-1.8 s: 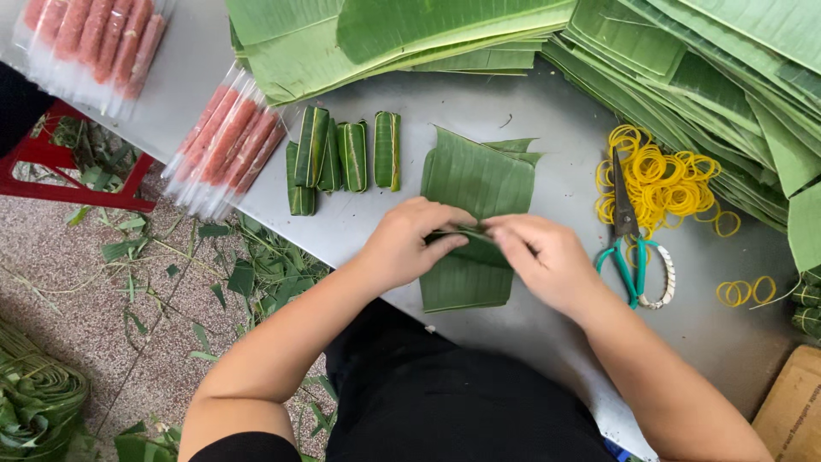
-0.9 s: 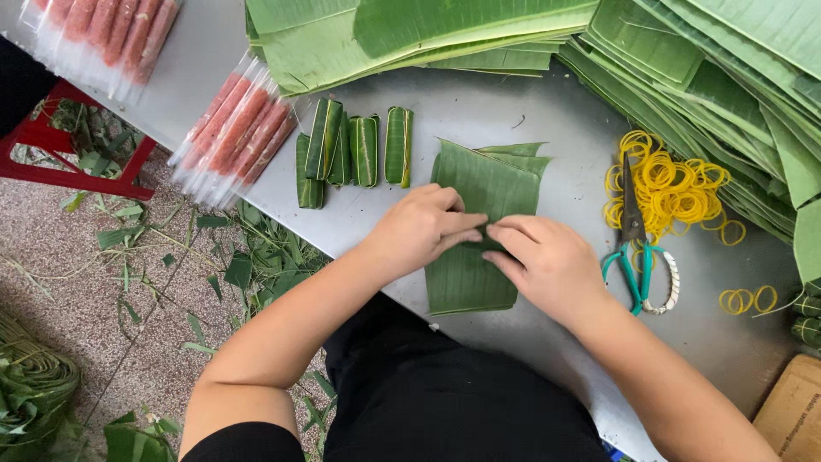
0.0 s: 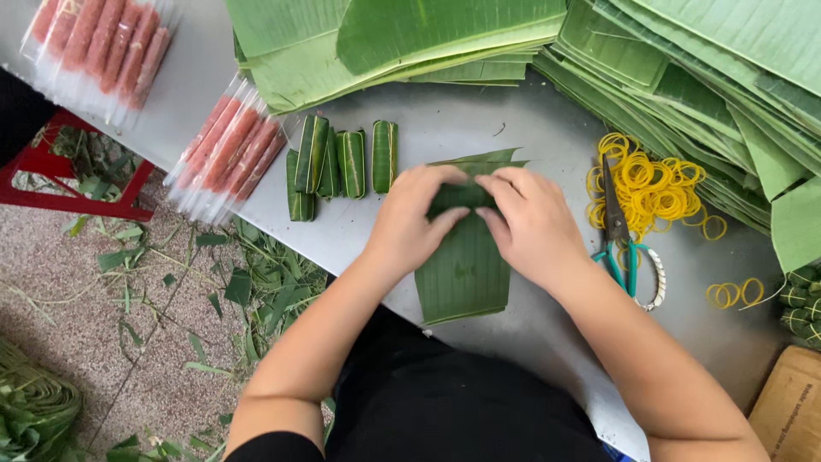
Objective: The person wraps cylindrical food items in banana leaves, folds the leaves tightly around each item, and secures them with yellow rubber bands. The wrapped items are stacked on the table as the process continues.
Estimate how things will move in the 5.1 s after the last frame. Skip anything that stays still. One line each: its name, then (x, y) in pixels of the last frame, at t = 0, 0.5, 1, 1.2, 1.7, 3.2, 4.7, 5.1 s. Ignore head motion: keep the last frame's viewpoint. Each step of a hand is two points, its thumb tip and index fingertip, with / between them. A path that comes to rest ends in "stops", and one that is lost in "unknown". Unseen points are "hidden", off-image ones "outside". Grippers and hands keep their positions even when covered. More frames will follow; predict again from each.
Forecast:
banana leaf roll: (462, 198) (445, 252) (469, 286) (483, 293) (462, 301) (520, 297) (421, 251) (375, 224)
left hand: (463, 214)/(460, 173) (462, 271)/(467, 232) (476, 312)/(474, 219) (463, 351)/(474, 227) (465, 296)/(476, 259) (508, 338)/(514, 248) (445, 297)/(427, 194) (424, 260)/(390, 180)
right hand: (483, 218)/(481, 181) (486, 277)/(489, 216) (470, 324)/(473, 248) (488, 338)/(483, 264) (463, 308)/(457, 257) (546, 256)/(524, 256) (471, 314)/(474, 311) (512, 347)/(500, 334)

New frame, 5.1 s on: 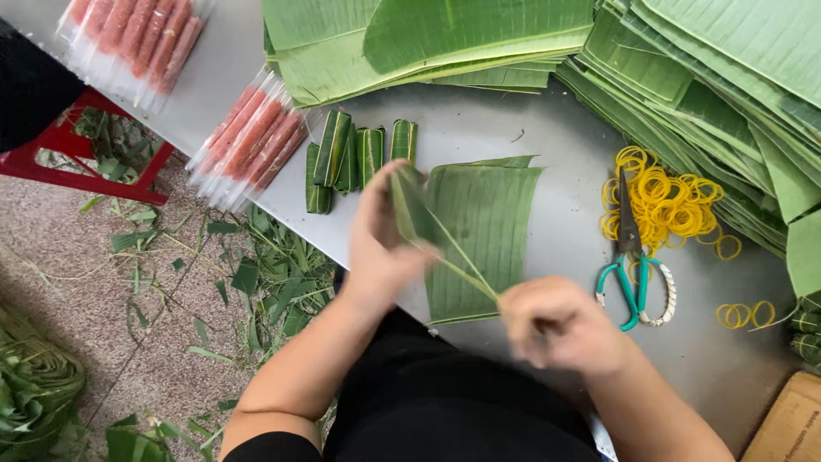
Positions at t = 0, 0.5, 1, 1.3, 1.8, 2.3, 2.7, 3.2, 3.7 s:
banana leaf roll: (413, 212) (486, 261) (467, 307) (393, 204) (347, 155) stops
dark green banana leaf piece: (455, 28) (455, 28) (455, 28) (455, 28) (471, 40) (479, 209) (541, 247) (459, 231) (404, 206)
yellow rubber band: (464, 267) (502, 268) (491, 318) (395, 207) (358, 167) (358, 167) (358, 167) hidden hidden
left hand: (440, 258)/(409, 178) (500, 307)/(470, 208) (454, 368)/(490, 255) (404, 252)/(396, 164) (428, 247)/(433, 210) (416, 194)/(429, 182) (463, 259)/(465, 222) (401, 212)/(432, 192) (400, 201)/(405, 183)
right hand: (523, 349)/(511, 337) (507, 301)/(482, 265) (512, 264)/(479, 267) (471, 171)/(472, 155) (481, 86)/(491, 62) (496, 251)/(485, 233) (482, 279)/(490, 247) (515, 277)/(493, 271) (607, 230)/(583, 224)

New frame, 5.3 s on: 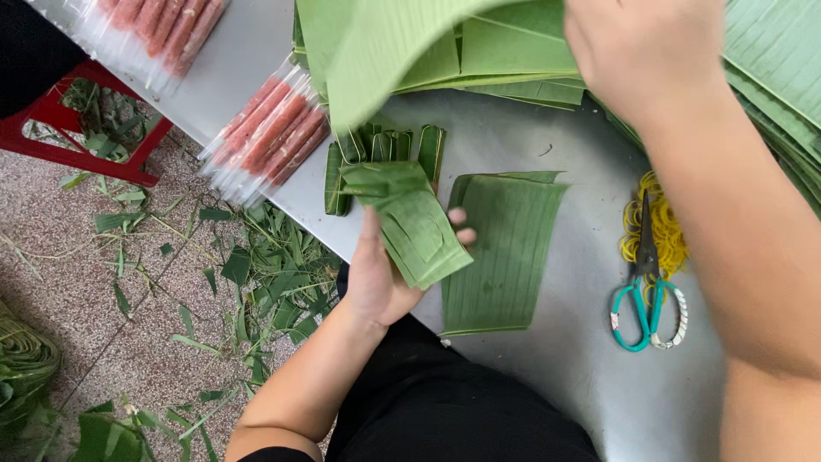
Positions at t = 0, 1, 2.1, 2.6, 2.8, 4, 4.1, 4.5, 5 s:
dark green banana leaf piece: (410, 221) (442, 285) hidden (401, 197) (410, 203) (455, 237) (456, 224) (445, 218) (445, 217)
large pale green banana leaf: hidden (494, 214) (490, 224) (542, 223) (278, 202) (516, 243) (526, 235) (518, 213) (518, 213)
left hand: (364, 202)/(432, 185) (448, 258)/(453, 238) (481, 285)/(476, 259) (432, 242)/(456, 242) (313, 229)/(328, 267) (465, 269)/(486, 266) (445, 258)/(462, 271) (457, 224)/(480, 216) (479, 255)/(485, 235)

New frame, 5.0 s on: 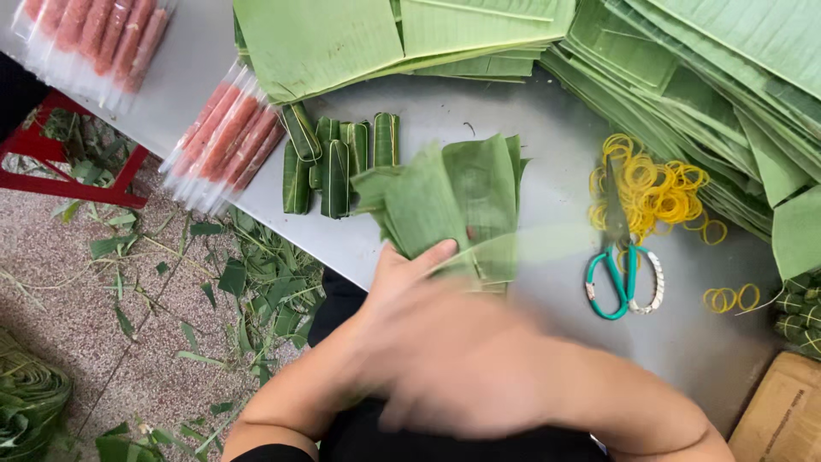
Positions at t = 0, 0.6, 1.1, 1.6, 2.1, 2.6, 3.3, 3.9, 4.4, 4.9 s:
banana leaf roll: (335, 177) (335, 177) (335, 177) (335, 177) (335, 177) (368, 143) stops
banana leaf roll: (300, 132) (300, 132) (300, 132) (301, 142) (292, 165) (310, 153) (333, 138) stops
banana leaf roll: (322, 149) (322, 149) (322, 149) (322, 149) (322, 149) (354, 117) (357, 108) stops
dark green banana leaf piece: (408, 208) (452, 270) (474, 302) (463, 250) (460, 250) (465, 249) (460, 249) (478, 266) (481, 269) (472, 251)
pink sausage in plastic sleeve: hidden hidden hidden hidden hidden hidden (271, 144) (479, 250) (474, 248) hidden
yellow rubber band: (336, 175) (336, 175) (336, 175) (336, 175) (336, 175) (369, 140) stops
left hand: (445, 242)/(452, 222) (421, 247)/(458, 250) (472, 303)/(463, 293) (321, 148)/(289, 123) (371, 217)/(303, 157) (380, 151)/(324, 97) (289, 172)/(273, 153) (440, 247)/(439, 251) (474, 290)/(461, 249) (461, 264)/(459, 247)
right hand: (471, 345)/(457, 307) (462, 338)/(455, 308) (463, 284)/(484, 278) (465, 269)/(443, 243) (463, 269)/(443, 244) (465, 270)/(446, 243) (451, 275)/(445, 240) (517, 250)/(523, 263) (501, 278)/(493, 245) (488, 263)/(485, 243)

